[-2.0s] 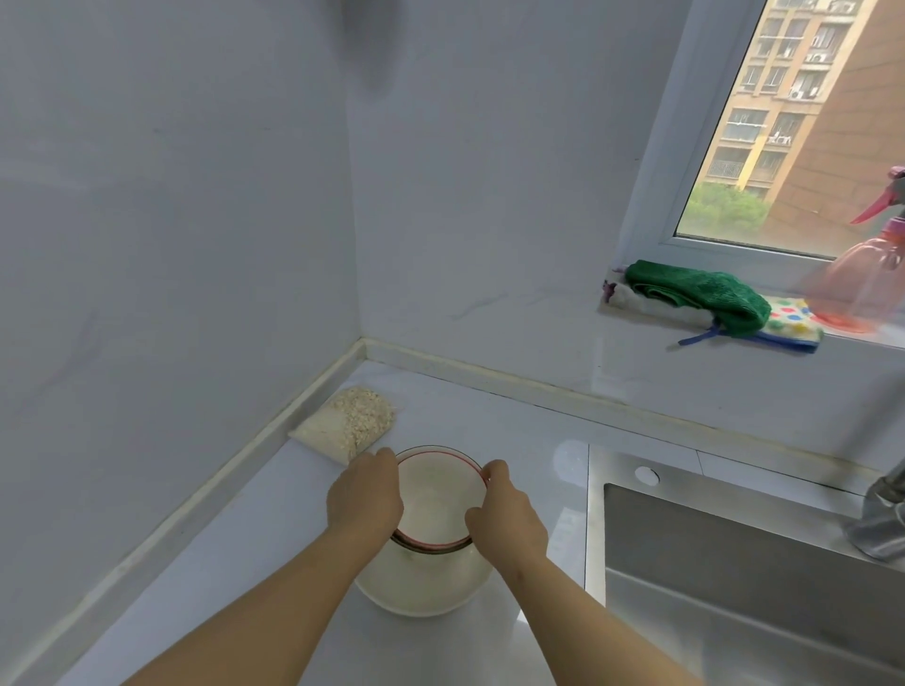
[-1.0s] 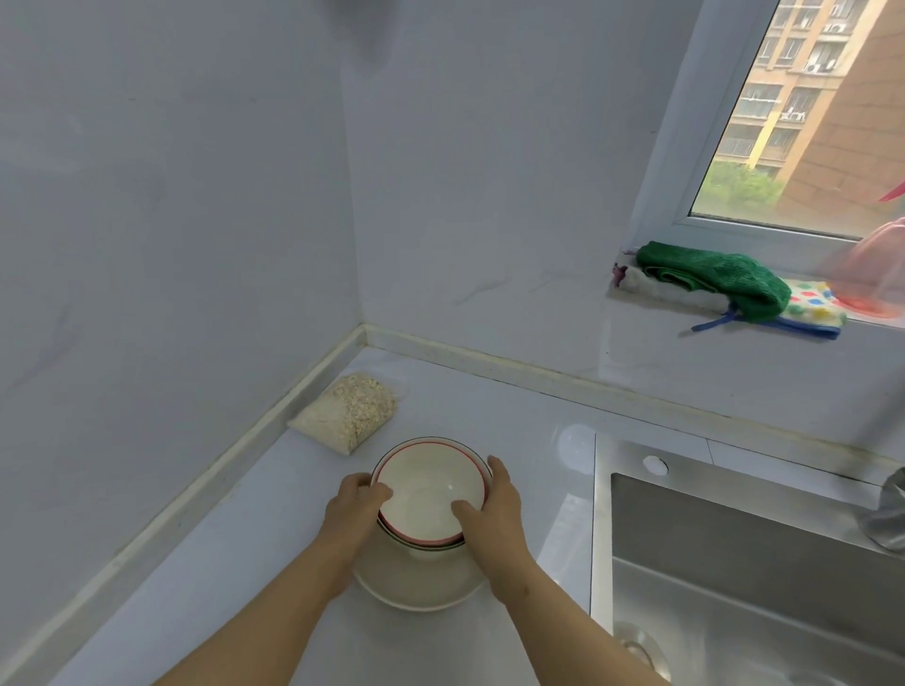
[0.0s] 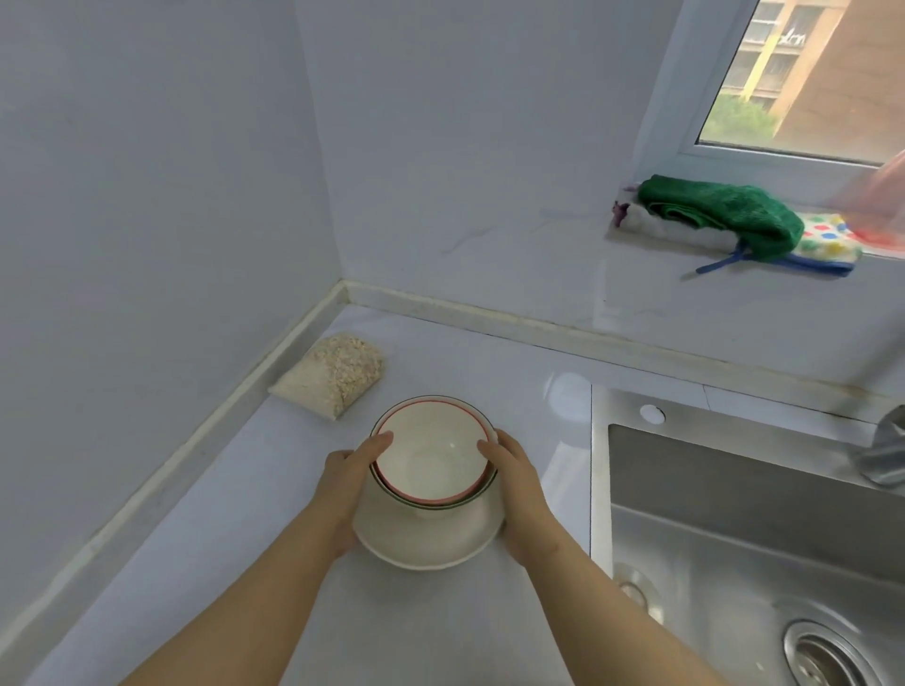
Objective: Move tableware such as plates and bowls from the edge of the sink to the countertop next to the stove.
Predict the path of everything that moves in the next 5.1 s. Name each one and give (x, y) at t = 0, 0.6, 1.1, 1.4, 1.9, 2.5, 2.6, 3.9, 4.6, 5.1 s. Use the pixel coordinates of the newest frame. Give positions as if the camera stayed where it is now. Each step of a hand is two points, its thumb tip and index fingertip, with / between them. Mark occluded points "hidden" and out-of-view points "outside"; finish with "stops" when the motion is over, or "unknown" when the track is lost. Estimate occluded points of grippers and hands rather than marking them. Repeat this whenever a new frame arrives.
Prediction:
white plate with nested red- and green-rimmed bowls: (431, 475) (457, 512) outside hidden hidden hidden hidden hidden hidden hidden
left hand: (395, 430)/(377, 447) (433, 456)/(440, 469) outside unknown
right hand: (469, 438)/(477, 426) (507, 495)/(502, 480) outside unknown

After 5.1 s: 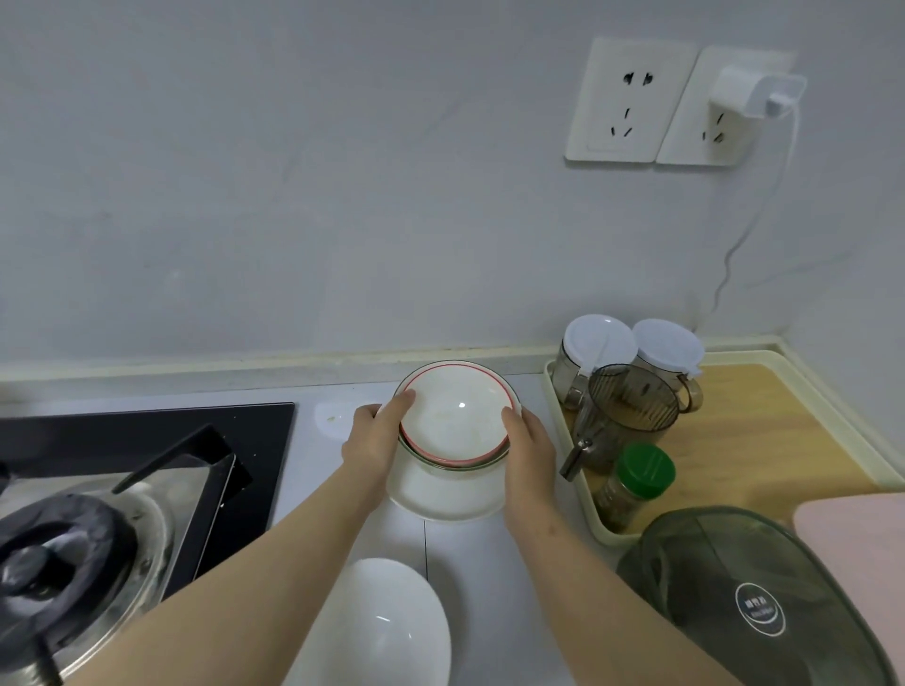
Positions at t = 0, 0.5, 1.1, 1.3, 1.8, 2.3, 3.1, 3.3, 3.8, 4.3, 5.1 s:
white plate with nested red- and green-rimmed bowls: (452, 433) (463, 466) (505, 456) (513, 459) (490, 530) stops
white bowl with red-orange pattern: (373, 634) (373, 634) (373, 634) (373, 634) (373, 634) (373, 634) (423, 584) (444, 574) (443, 568) (425, 592) (473, 480)
small white bowl: outside outside outside outside outside outside (424, 667) (443, 655) (442, 649) (438, 622) (432, 583)
left hand: (412, 386)/(404, 408) (423, 415)/(418, 445) (428, 403)/(448, 436) (436, 410)/(459, 437) (416, 414)/(411, 437) (338, 556)/(331, 564) (372, 613)/(374, 555) (389, 590)/(383, 540) (379, 555)/(393, 538) (366, 556)/(391, 542) (374, 572)/(385, 557)
right hand: (504, 407)/(492, 406) (527, 457)/(521, 456) (532, 472)/(526, 494) (527, 478)/(519, 479) (522, 504)/(529, 502) (481, 581)/(486, 565) (463, 596)/(465, 559) (483, 581)/(491, 533) (492, 593)/(492, 521) (489, 572)/(495, 522) (536, 496)/(525, 463)

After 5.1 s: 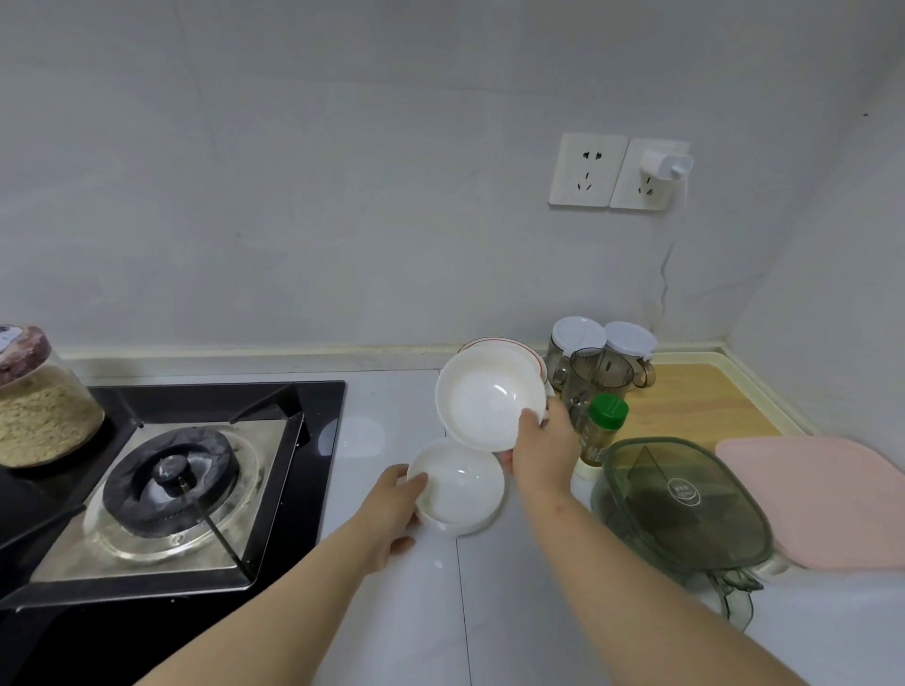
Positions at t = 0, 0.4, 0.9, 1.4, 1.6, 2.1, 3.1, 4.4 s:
white bowl with red-orange pattern: (489, 397) (518, 355) (505, 352) (505, 359) (507, 360) (506, 383) stops
small white bowl: (458, 487) (428, 439) (424, 350) (440, 344) (445, 342) (500, 336) (505, 348) (503, 350)
left hand: (418, 476)/(423, 472) (384, 448)/(392, 434) (384, 362)/(385, 358) (405, 359)/(406, 355) (412, 354)/(410, 350) (462, 336)/(463, 334) (467, 354)/(466, 348) (455, 357)/(444, 350)
right hand: (531, 414)/(523, 396) (552, 383)/(551, 371) (530, 373)/(533, 365) (534, 382)/(535, 365) (528, 376)/(539, 358) (538, 330)/(531, 327) (545, 349)/(538, 345) (528, 363)/(546, 346)

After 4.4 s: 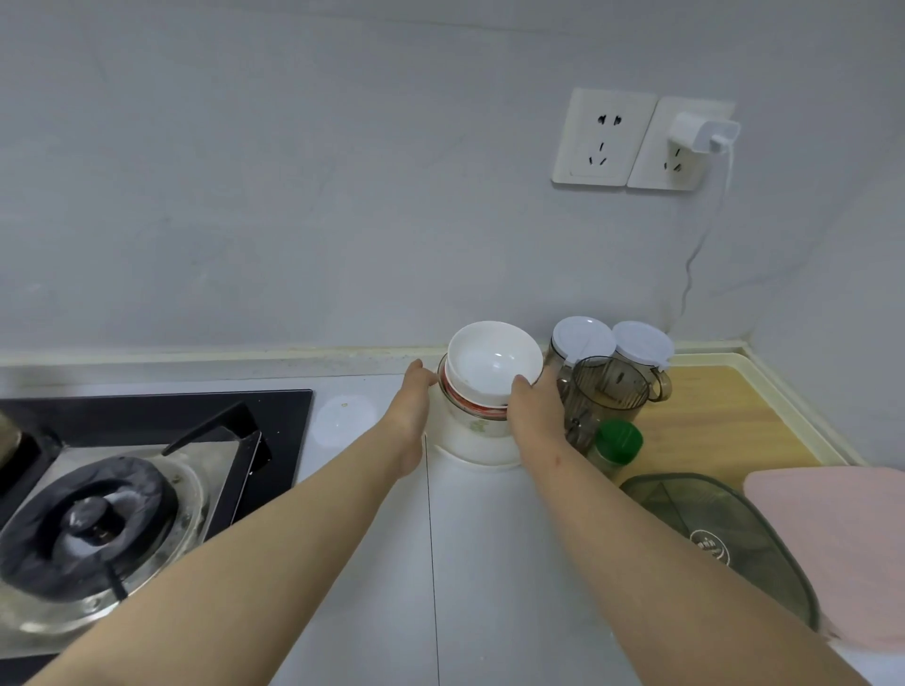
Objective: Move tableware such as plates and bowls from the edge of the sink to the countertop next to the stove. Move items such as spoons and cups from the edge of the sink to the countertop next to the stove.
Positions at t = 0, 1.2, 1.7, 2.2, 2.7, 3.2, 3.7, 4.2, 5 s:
small white bowl: (493, 362) (495, 400) (495, 400) (495, 400) hidden hidden hidden hidden hidden
left hand: (435, 372)/(424, 358) (325, 581)/(340, 561) outside unknown
right hand: (524, 377)/(545, 354) (432, 606)/(438, 582) outside outside unknown

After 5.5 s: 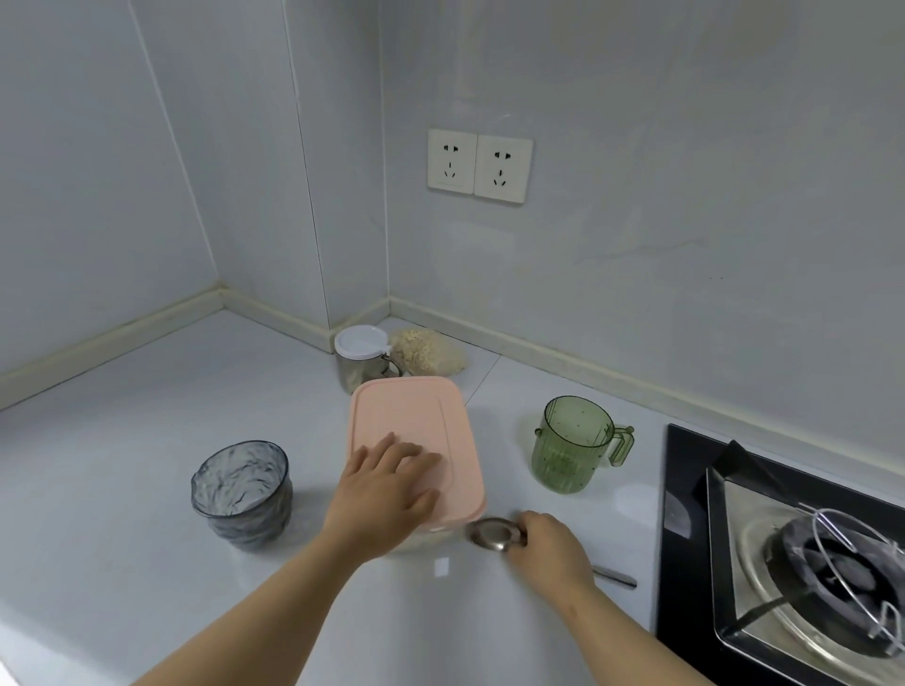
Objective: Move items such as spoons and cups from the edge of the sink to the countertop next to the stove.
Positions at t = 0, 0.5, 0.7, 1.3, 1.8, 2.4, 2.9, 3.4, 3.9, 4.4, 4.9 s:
metal spoon: (544, 552) (537, 452) (504, 421) (433, 400) (433, 401) (430, 404) (429, 404) (422, 401) (408, 401) (391, 536) outside
green ribbed mug: (573, 444) (573, 444) (573, 444) (573, 444) (560, 443) (508, 438) (503, 426) (499, 421) (507, 447) (534, 531) outside
left hand: (431, 493)/(440, 447) (443, 458)/(435, 442) (458, 424)/(470, 440) (416, 417)/(435, 432) (417, 419)/(433, 439) (414, 420)/(433, 438) (414, 421)/(432, 437) (409, 418)/(427, 431) (400, 428)/(421, 436) (372, 581)/(391, 594) outside
right hand: (515, 536)/(514, 546) (515, 419)/(520, 428) (512, 382)/(488, 390) (567, 390)/(558, 386) (536, 415)/(594, 389) (538, 425)/(537, 410) (513, 431)/(509, 451) (505, 426)/(502, 440) (519, 454)/(514, 467) (539, 569)/(524, 578) outside

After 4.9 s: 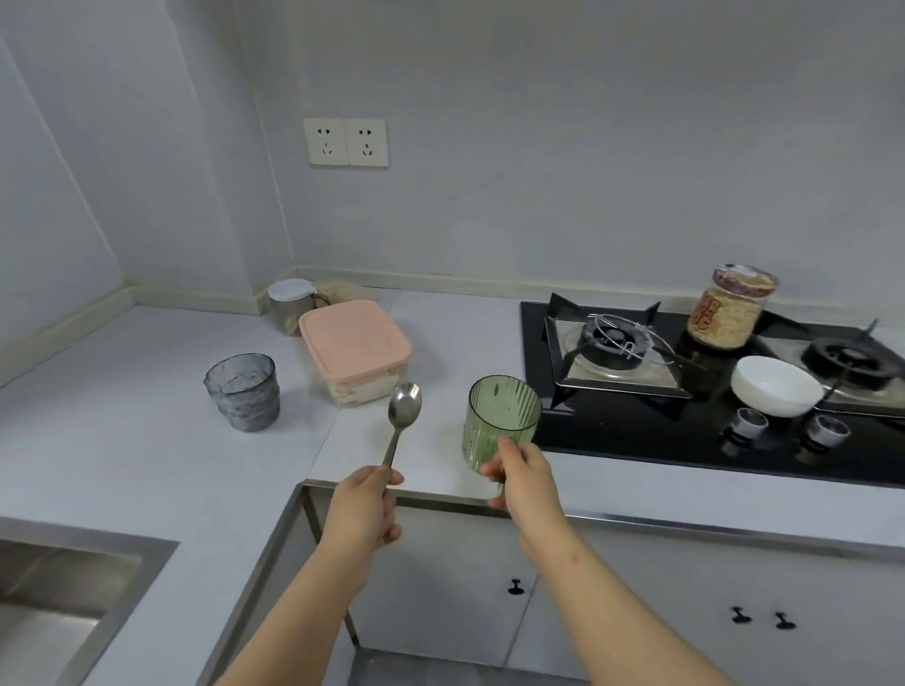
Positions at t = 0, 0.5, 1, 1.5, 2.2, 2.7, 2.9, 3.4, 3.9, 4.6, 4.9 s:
metal spoon: (393, 443) (683, 520) outside outside outside outside outside outside outside outside outside
green ribbed mug: (499, 423) (800, 552) outside outside outside outside outside outside outside outside outside
left hand: (385, 480)/(404, 484) (662, 563)/(689, 576) outside outside outside outside outside outside outside outside outside
right hand: (504, 438)/(495, 454) (820, 576)/(812, 600) outside outside outside outside outside outside outside outside outside

